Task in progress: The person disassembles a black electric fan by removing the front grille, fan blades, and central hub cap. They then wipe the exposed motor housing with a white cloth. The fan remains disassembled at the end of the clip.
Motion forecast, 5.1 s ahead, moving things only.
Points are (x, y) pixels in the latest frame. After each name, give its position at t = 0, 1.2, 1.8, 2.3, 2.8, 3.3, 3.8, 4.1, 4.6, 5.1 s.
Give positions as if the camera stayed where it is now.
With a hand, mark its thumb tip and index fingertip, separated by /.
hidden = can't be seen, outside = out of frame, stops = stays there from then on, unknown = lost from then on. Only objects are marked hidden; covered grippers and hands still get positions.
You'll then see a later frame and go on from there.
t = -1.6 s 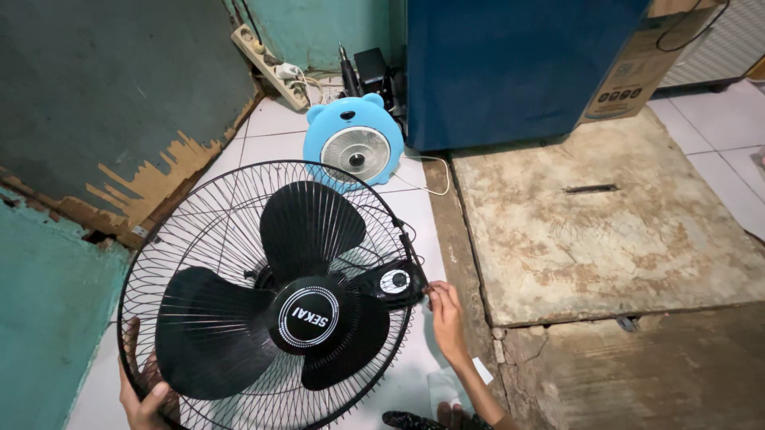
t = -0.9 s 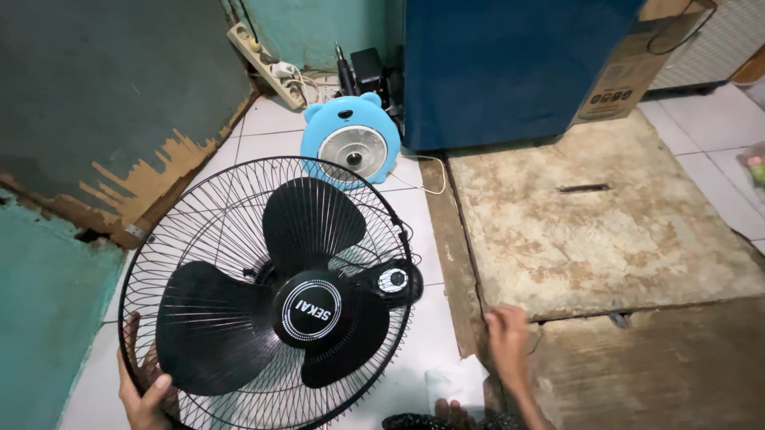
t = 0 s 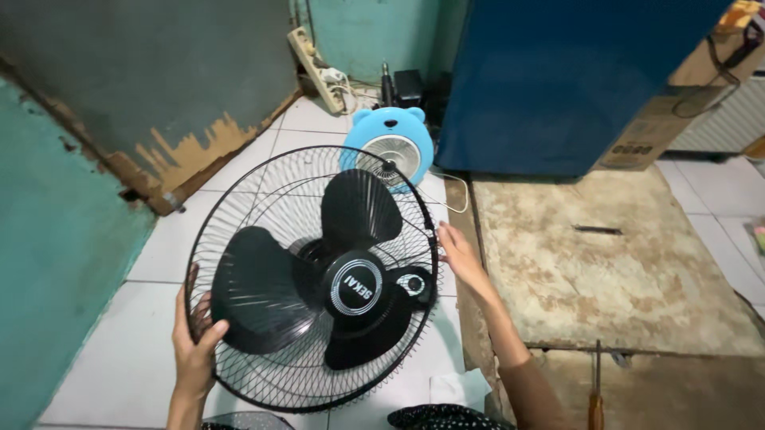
front wire grille with SEKAI badge: (350, 285) (361, 292) (392, 284) (517, 226) (566, 233) (546, 255) stops
black plastic rim ring: (312, 278) (303, 290) (302, 292) (297, 296) (287, 290) (281, 294) (287, 288) (288, 293) (314, 284) (322, 270)
left hand: (227, 323)/(195, 272) (204, 307)/(202, 277) (202, 301)/(201, 275) (199, 303)/(198, 277) (190, 308)/(187, 285) (185, 315)/(181, 291) (191, 311)/(187, 289) (192, 310)/(189, 284) (202, 307)/(190, 278) (208, 308)/(185, 274)
right hand: (443, 233)/(440, 226) (454, 227)/(456, 231) (498, 225)/(491, 231) (642, 229)/(631, 251) (602, 248)/(624, 268) (513, 293)/(528, 302) (500, 305)/(516, 296) (443, 257)/(437, 258) (431, 229)/(419, 235) (451, 228)/(441, 216)

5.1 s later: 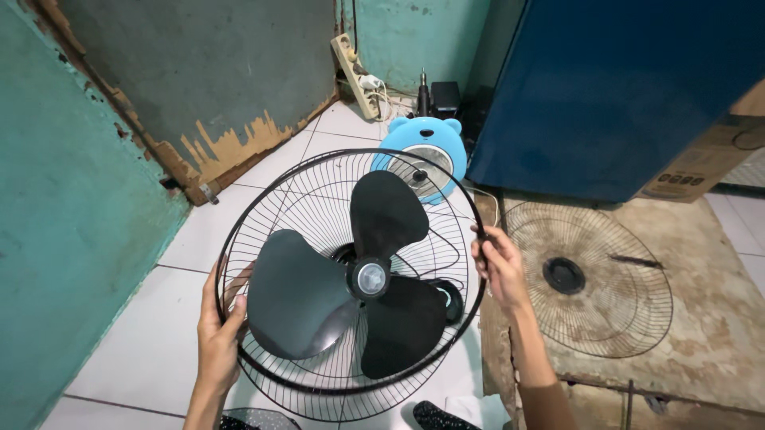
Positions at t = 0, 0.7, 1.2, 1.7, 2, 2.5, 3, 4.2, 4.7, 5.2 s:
black plastic rim ring: (351, 271) (428, 370) (674, 288) (606, 266) (587, 281) (585, 281) (573, 285) (566, 284) stops
left hand: (243, 296)/(224, 259) (249, 315)/(227, 276) (240, 313)/(218, 279) (232, 310)/(210, 284) (232, 312)/(208, 281) (230, 320)/(211, 286) (237, 322)/(205, 280) (248, 343)/(227, 312) (232, 337)/(222, 307) (279, 328)/(259, 302)
right hand: (486, 243)/(477, 230) (595, 337)/(587, 317) outside (699, 319)/(692, 322) (680, 323)/(683, 325) (684, 328)/(682, 336) (667, 342)/(663, 348) (386, 293)/(382, 265) (359, 290)/(370, 264) (374, 294)/(381, 271)

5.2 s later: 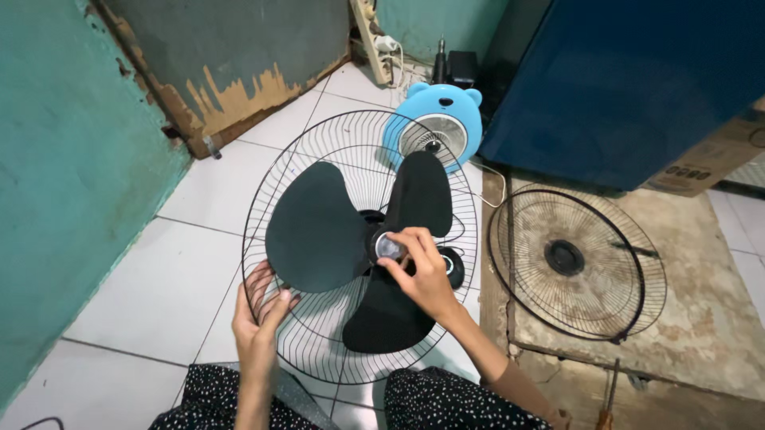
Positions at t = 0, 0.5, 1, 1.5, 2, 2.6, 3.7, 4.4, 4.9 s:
left hand: (286, 288)/(265, 261) (296, 279)/(266, 265) (298, 280)/(268, 269) (305, 284)/(272, 267) (295, 277)/(267, 273) (296, 282)/(267, 276) (294, 280)/(265, 272) (289, 268)/(266, 260) (288, 266)/(266, 261)
right hand: (382, 260)/(391, 238) (390, 264)/(392, 243) (398, 261)/(395, 238) (394, 265)/(396, 242) (396, 263)/(395, 233) (382, 262)/(405, 241) (389, 262)/(397, 238) stops

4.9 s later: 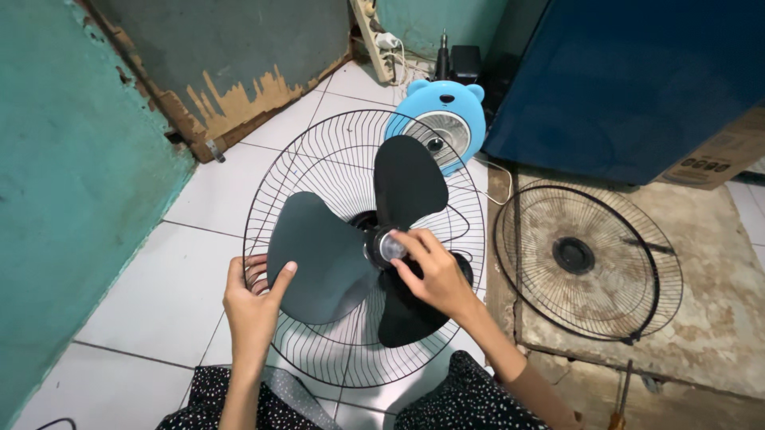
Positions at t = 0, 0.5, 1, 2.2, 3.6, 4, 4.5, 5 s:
clear plastic hub cap: (393, 246) (394, 245) (393, 245) (392, 245) (396, 244) (398, 244) (427, 235) (512, 216)
right hand: (394, 263)/(392, 228) (395, 264)/(400, 224) (394, 263)/(402, 220) (403, 263)/(404, 225) (400, 267)/(404, 230) (396, 268)/(403, 229) (439, 236)/(426, 219) (528, 228)/(523, 215)

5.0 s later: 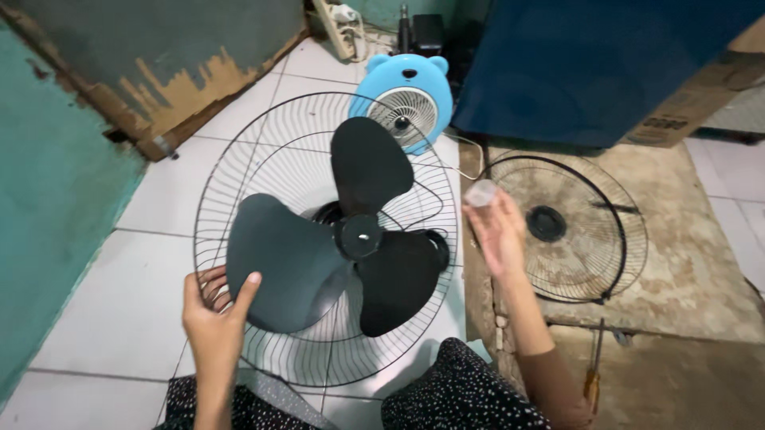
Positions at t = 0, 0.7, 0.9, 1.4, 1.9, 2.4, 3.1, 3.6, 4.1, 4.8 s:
black three-blade fan propeller: (359, 236) (367, 235) (368, 232) (361, 238) (353, 251) (375, 258) (578, 197) (598, 190) (564, 222) (557, 224)
clear plastic hub cap: (480, 193) (552, 226) (554, 222) (552, 226) (552, 226) (552, 226) (552, 226) (552, 226) hidden hidden
left hand: (255, 275)/(225, 266) (246, 287)/(215, 278) (247, 285)/(216, 274) (257, 277)/(229, 269) (246, 272)/(227, 272) (218, 268)/(228, 272) (231, 272)/(232, 272) (232, 281)/(227, 279) stops
right hand: (497, 204)/(492, 191) (553, 225)/(559, 215) (559, 224)/(563, 213) (419, 234)/(421, 214) (358, 268)/(369, 215) (377, 276)/(395, 213) (610, 212)/(551, 204) (582, 202)/(600, 180) (540, 231)/(579, 214) (545, 228)/(582, 209)

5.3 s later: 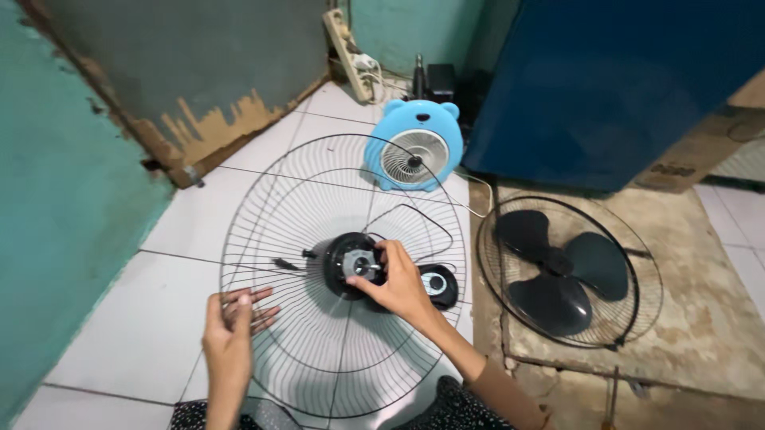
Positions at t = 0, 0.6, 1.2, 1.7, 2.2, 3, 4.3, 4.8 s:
left hand: (243, 295)/(248, 293) (231, 289)/(251, 289) (236, 290)/(255, 291) (226, 300)/(258, 289) (357, 294)/(327, 241) (367, 296)/(339, 239) stops
right hand: (351, 282)/(378, 248) (363, 289)/(351, 253) (354, 286)/(357, 251) (355, 281)/(365, 249) (364, 289)/(356, 253) (357, 289)/(365, 242) (356, 284)/(379, 234) (361, 283)/(373, 230)

